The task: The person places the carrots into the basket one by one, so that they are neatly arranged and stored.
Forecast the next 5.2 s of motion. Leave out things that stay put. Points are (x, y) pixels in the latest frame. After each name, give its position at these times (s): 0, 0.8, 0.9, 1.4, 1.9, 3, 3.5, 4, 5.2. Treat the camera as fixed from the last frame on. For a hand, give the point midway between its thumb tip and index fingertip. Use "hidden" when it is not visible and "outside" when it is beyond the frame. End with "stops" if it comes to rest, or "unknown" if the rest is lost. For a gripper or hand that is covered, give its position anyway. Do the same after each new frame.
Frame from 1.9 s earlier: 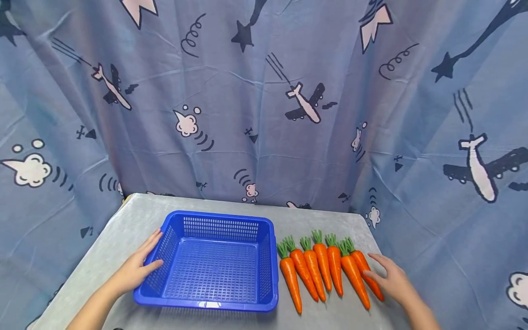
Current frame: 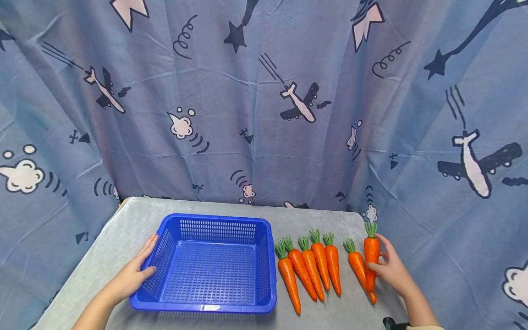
orange carrot with green top: (371, 258) (337, 245) (332, 244) (310, 238) (292, 233) (247, 235) (233, 235) (218, 235) (186, 251)
right hand: (379, 248) (345, 233) (340, 231) (320, 225) (301, 220) (255, 222) (240, 221) (226, 220) (193, 239)

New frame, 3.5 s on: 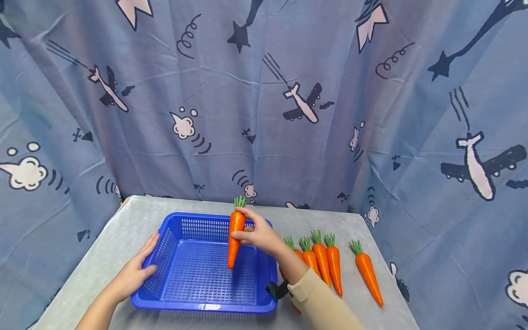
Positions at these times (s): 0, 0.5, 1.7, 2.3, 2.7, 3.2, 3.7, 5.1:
orange carrot with green top: (235, 235) (220, 234) (188, 250) (178, 262) (177, 268) stops
right hand: (242, 221) (228, 220) (195, 238) (185, 249) (183, 254) (181, 254) (191, 245) (244, 219)

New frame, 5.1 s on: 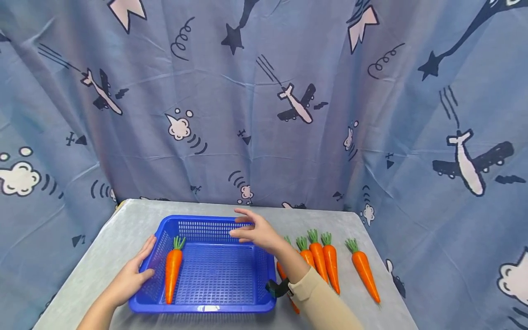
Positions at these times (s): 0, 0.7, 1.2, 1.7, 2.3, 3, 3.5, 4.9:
orange carrot with green top: (365, 273) (365, 273) (365, 273) (365, 273) (365, 273) (361, 270) (360, 265) (333, 241)
right hand: (241, 220) (287, 224) (317, 229) (342, 234) (368, 251) (366, 259) (370, 253) (345, 228)

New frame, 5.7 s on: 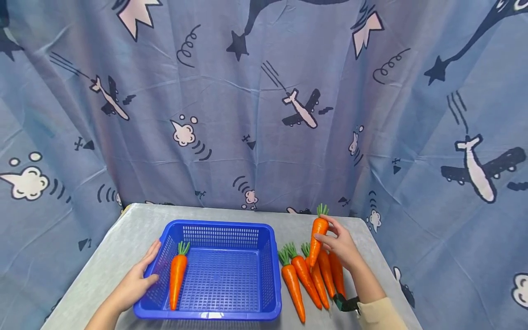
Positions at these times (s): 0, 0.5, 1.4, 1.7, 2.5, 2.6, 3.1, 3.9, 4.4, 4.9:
orange carrot with green top: (317, 239) (303, 236) (281, 230) (272, 228) (252, 232) (249, 232) (239, 233) (209, 250) (198, 257) (193, 265)
right hand: (326, 223) (312, 221) (288, 215) (279, 214) (257, 218) (254, 218) (246, 219) (215, 238) (205, 245) (200, 253)

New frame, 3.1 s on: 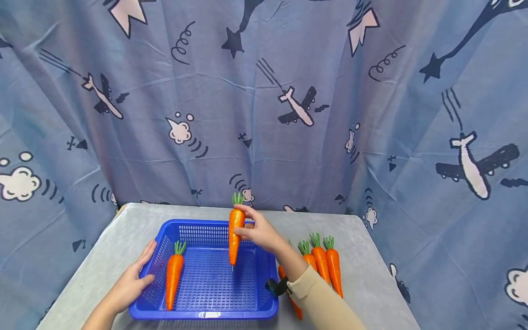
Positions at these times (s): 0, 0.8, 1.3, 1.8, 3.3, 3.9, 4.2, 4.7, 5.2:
orange carrot with green top: (235, 232) (206, 250) (194, 257) (189, 264) (189, 278) stops
right hand: (242, 218) (211, 237) (201, 244) (196, 252) (198, 266) (202, 255) (212, 244) (235, 233) (268, 228)

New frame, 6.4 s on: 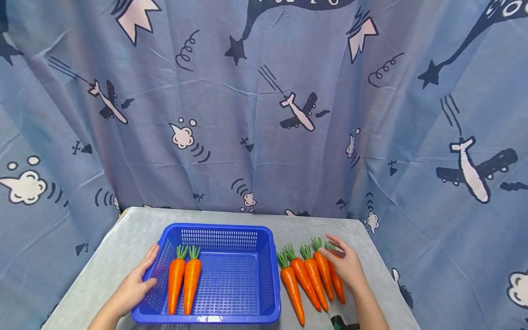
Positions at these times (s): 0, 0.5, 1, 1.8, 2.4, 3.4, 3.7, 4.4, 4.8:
orange carrot with green top: (337, 282) (337, 282) (336, 275) (339, 271) (331, 257) (303, 249) (296, 246) (260, 246) (237, 245)
right hand: (331, 240) (341, 254) (341, 255) (347, 253) (339, 237) (305, 225) (294, 223) (261, 225) (241, 228)

